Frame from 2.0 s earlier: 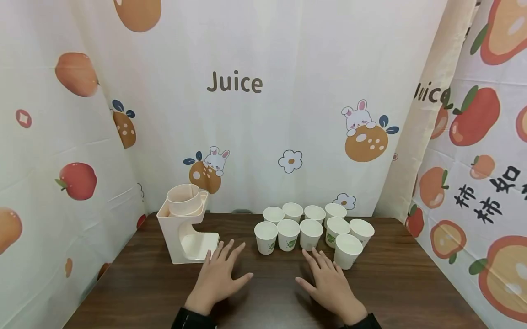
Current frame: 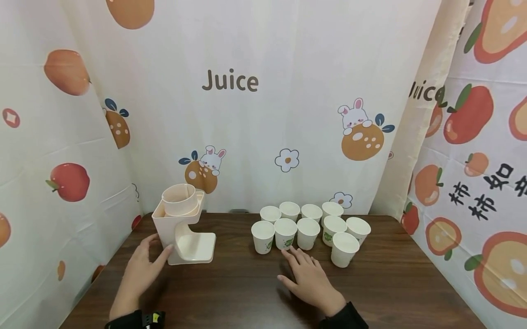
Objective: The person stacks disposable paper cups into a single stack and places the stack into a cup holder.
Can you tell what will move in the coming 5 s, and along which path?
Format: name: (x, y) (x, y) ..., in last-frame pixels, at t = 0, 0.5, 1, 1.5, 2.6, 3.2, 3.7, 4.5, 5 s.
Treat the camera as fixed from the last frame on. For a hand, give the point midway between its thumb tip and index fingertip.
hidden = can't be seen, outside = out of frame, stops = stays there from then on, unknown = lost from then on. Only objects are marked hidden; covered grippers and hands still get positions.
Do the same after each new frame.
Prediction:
cream plastic cup holder: (180, 225) (180, 225) (181, 225) (184, 226) (204, 234) stops
left hand: (161, 242) (164, 235) (165, 234) (169, 236) (189, 245) (191, 247) (188, 265) (215, 266) (225, 267)
right hand: (281, 265) (273, 268) (269, 271) (271, 270) (282, 266) (290, 264) (294, 259) (308, 244) (329, 239)

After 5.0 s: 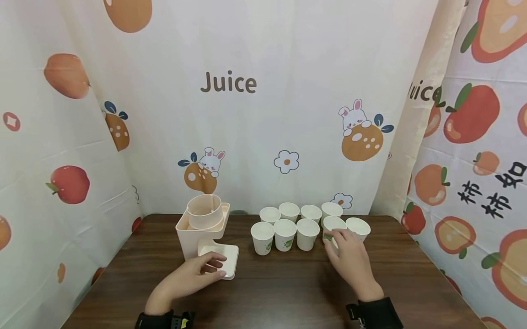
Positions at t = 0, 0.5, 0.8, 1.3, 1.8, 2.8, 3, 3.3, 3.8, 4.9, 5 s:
white paper cup: (343, 247) (340, 251) (340, 251) (340, 251) (339, 252) (322, 261) (316, 263) (305, 267) (290, 272) (277, 275) (277, 276)
left hand: (224, 269) (239, 271) (247, 270) (254, 270) (257, 269) (267, 269) (271, 268) (276, 268) (280, 268) (281, 273) (281, 274)
right hand: (328, 239) (339, 239) (336, 241) (334, 241) (334, 243) (313, 256) (308, 259) (296, 264) (280, 271) (270, 274) (271, 273)

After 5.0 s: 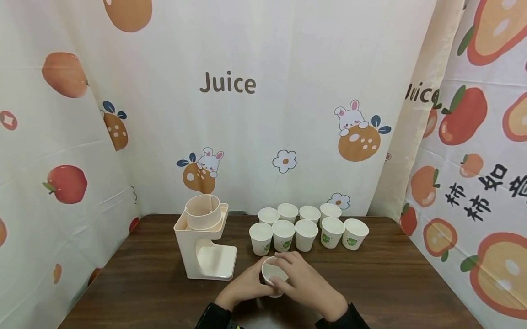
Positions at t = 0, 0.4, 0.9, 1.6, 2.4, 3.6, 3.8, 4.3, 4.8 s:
white paper cup: (306, 235) (306, 235) (306, 235) (306, 235) (303, 236) (304, 243) (305, 245) (305, 250) (304, 252)
right hand: (269, 274) (276, 266) (293, 252) (301, 237) (299, 229) (298, 236) (299, 240) (298, 246) (297, 248)

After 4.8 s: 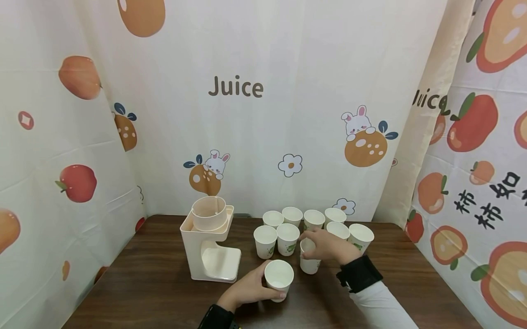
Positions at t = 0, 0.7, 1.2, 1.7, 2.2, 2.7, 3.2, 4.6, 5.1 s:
white paper cup: (310, 256) (307, 251) (301, 247) (289, 257) (282, 266) (280, 272) (278, 277) stops
right hand: (302, 252) (299, 242) (291, 238) (279, 251) (271, 261) (269, 272) (268, 279) (278, 263) (285, 245)

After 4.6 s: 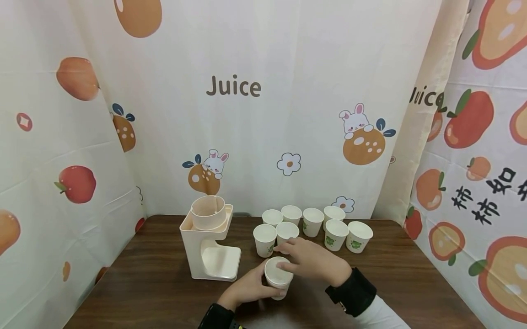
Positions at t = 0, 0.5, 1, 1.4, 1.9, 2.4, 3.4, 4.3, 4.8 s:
right hand: (277, 261) (284, 243) (283, 237) (281, 236) (279, 235) (280, 236) (284, 239) (281, 232) (279, 234)

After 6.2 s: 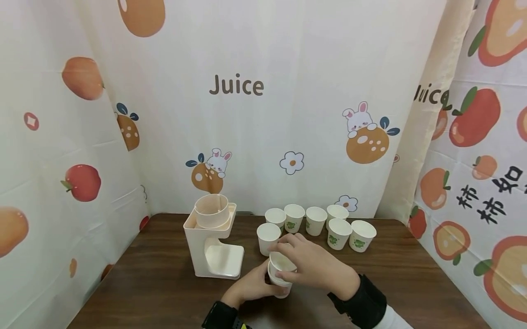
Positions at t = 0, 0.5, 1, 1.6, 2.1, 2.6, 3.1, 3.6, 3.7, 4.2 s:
right hand: (273, 265) (273, 268) (271, 274) (272, 277) (271, 279) (271, 274) (276, 261) (274, 246) (273, 244) (269, 239)

